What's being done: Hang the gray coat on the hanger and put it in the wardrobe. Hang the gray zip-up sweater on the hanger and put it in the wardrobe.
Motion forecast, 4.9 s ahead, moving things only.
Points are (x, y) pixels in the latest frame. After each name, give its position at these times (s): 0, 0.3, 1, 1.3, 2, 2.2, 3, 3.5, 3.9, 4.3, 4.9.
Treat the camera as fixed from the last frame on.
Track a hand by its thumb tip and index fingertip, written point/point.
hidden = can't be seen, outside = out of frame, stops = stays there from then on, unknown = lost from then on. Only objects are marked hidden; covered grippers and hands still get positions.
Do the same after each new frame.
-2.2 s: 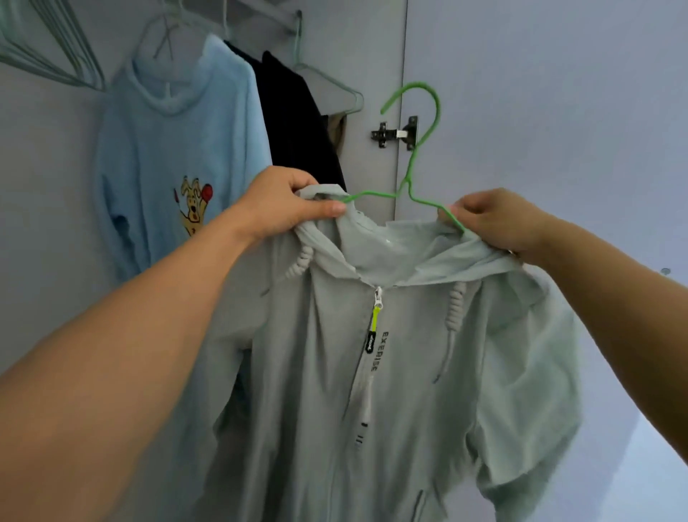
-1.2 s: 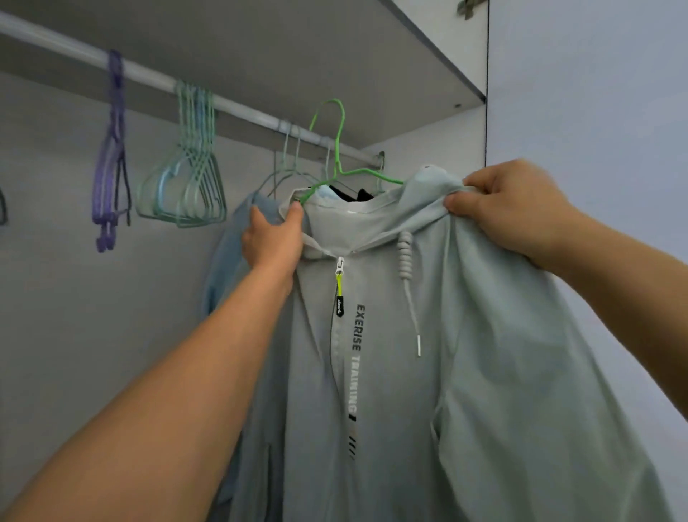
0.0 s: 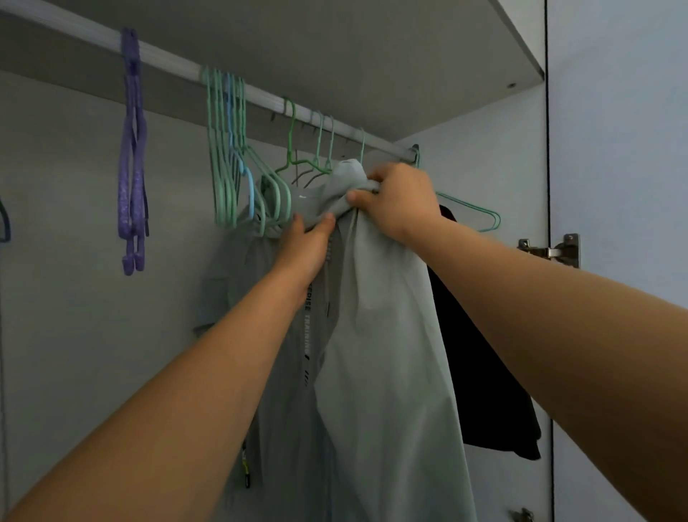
light gray hooded coat: (365, 350) (381, 374) (403, 468) stops
left hand: (330, 210)/(308, 207) (388, 262)/(344, 242) outside unknown
right hand: (347, 189)/(364, 189) (408, 265)/(422, 251) outside unknown

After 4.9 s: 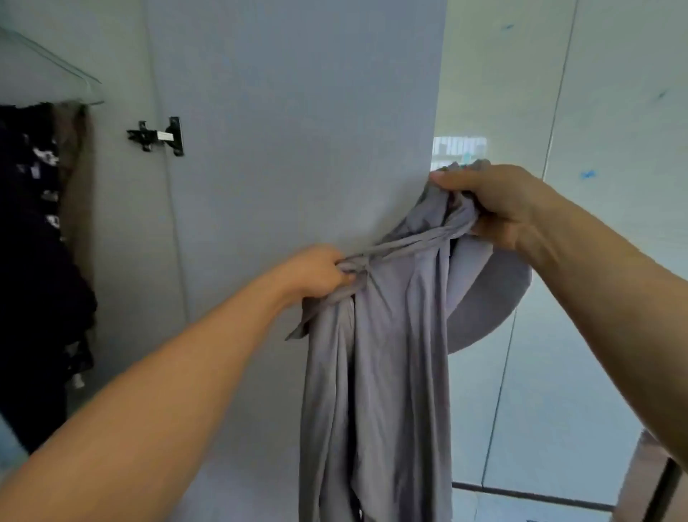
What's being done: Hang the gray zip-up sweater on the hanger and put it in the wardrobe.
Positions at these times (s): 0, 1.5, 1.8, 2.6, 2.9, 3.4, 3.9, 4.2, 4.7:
gray zip-up sweater: (387, 355) (402, 389) (376, 404) (95, 358) (36, 315) outside outside outside outside
left hand: (352, 277)/(346, 279) (322, 323)/(332, 331) (366, 337)/(357, 349) (47, 107)/outside outside outside outside outside outside
right hand: (425, 180)/(441, 174) (411, 233)/(417, 229) (362, 220)/(370, 212) (178, 254)/(200, 270) (103, 183)/(79, 171) outside outside (31, 129)/outside (61, 171)/(19, 161)

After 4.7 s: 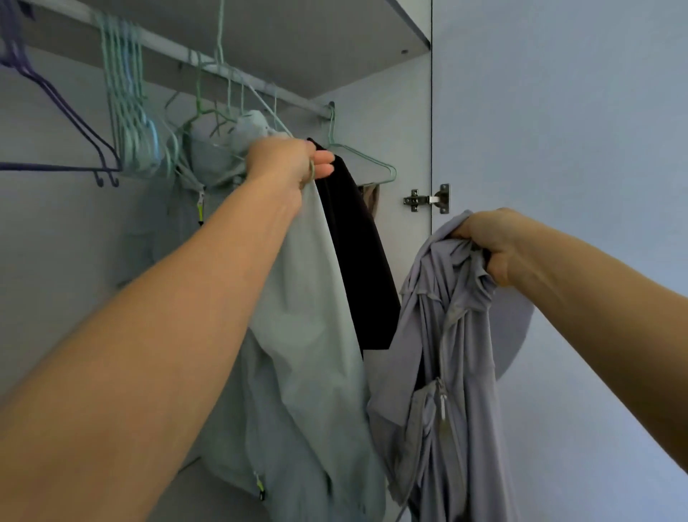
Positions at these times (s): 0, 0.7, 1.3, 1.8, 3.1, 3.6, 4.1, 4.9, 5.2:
gray zip-up sweater: (446, 371) (487, 484) (561, 497) (605, 512) (574, 513) (579, 484) (568, 494) (545, 504) (546, 487)
mint green wire hanger: (220, 67) (423, 241) (473, 274) (459, 305) (499, 304) (564, 249) (567, 286) (529, 271) (513, 280)
left hand: (308, 150)/(314, 147) (504, 385)/(503, 387) (403, 301)/(369, 229) (408, 320)/(422, 333) (431, 331)/(419, 309) (465, 424)/(466, 439) (407, 344)/(426, 359) (449, 417)/(408, 424) (388, 415)/(392, 430)
right hand: (456, 244)/(453, 242) (453, 310)/(453, 315) (524, 324)/(531, 334) (602, 335)/(600, 342) (500, 301)/(499, 305) (566, 241)/(577, 255) (553, 277)/(557, 300) (514, 260)/(514, 286) (499, 274)/(505, 303)

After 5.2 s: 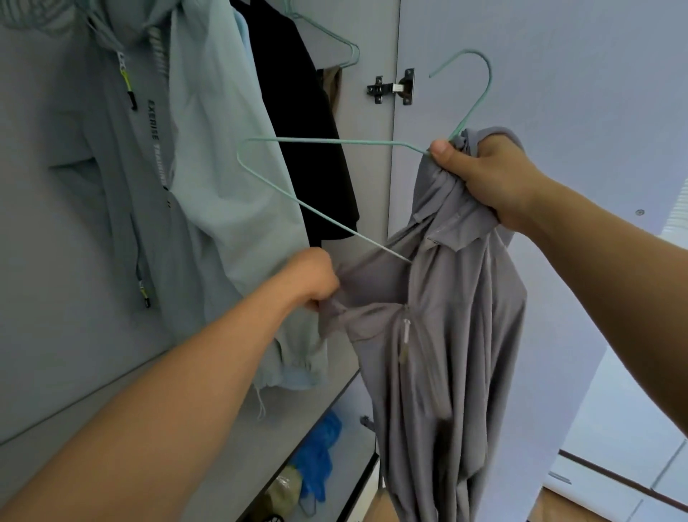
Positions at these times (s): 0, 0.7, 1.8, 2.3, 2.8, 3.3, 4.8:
gray zip-up sweater: (446, 323) (409, 338) (386, 292) (356, 194) (220, 145) (150, 105) (144, 163)
mint green wire hanger: (443, 147) (454, 207) (395, 131) outside outside outside outside
left hand: (330, 282)/(332, 294) (276, 188)/(282, 184) (324, 159)/(336, 158) (215, 31)/(170, 29) outside/(168, 20) outside outside
right hand: (431, 141)/(434, 171) (438, 203)/(488, 224) (458, 145)/(457, 207) outside/(406, 12) outside outside outside

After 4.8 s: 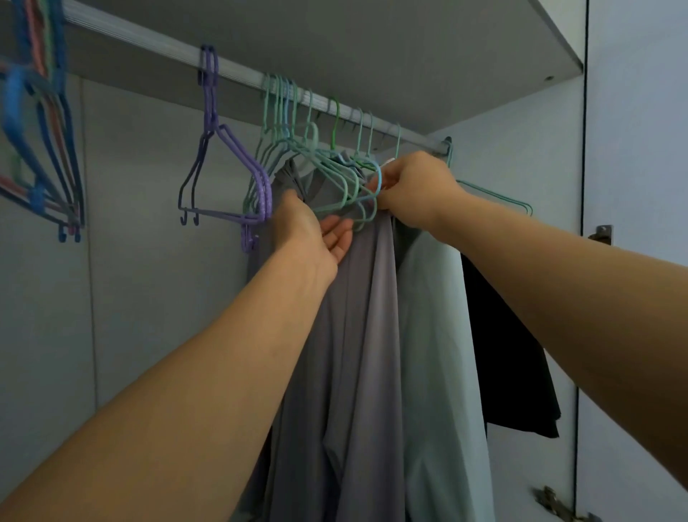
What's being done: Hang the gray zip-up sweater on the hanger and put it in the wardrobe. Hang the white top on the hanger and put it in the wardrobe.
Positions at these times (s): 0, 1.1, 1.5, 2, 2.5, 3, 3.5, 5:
mint green wire hanger: (296, 138) (313, 108) (349, 138) (526, 222) outside outside outside outside
left hand: (297, 195)/(329, 205) (326, 224)/(337, 210) (329, 247)/(352, 240) (430, 273)/(447, 285) outside outside outside unknown
right hand: (376, 189)/(372, 193) (384, 161)/(370, 171) (459, 185)/(449, 201) (659, 302)/(686, 356) outside outside outside unknown

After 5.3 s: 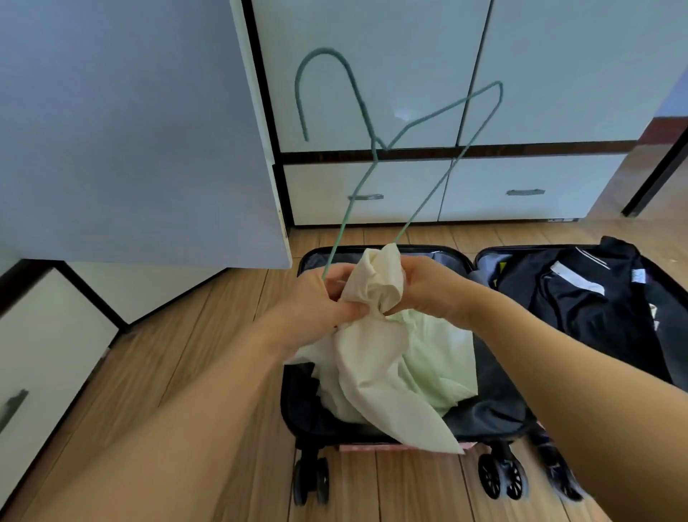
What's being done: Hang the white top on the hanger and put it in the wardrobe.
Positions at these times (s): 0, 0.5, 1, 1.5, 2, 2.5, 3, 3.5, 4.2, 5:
mint green wire hanger: (380, 149) (355, 31) (358, 88) (326, 95) (369, 202) (299, 48) (308, 128) (355, 100) (327, 71) outside
white top: (371, 344) (380, 335) (350, 342) (372, 310) (373, 330) (307, 238) (312, 252) (322, 256) (338, 254) (423, 266)
left hand: (368, 311)/(377, 277) (407, 195)/(375, 202) (365, 257)/(372, 234) (314, 272)/(320, 234) (269, 287)/(286, 252) (192, 223)/(230, 200) (162, 208)/(196, 206) (182, 153)/(213, 166) (167, 106)/(165, 111) (378, 219)/(322, 194)
right hand: (375, 312)/(360, 284) (360, 217)/(369, 208) (364, 235)/(359, 252) (458, 229)/(450, 225) (454, 254)/(468, 263) (467, 160)/(455, 142) (483, 102)/(469, 100) (469, 131)/(472, 132) (404, 26)/(411, 112) outside/(427, 50)

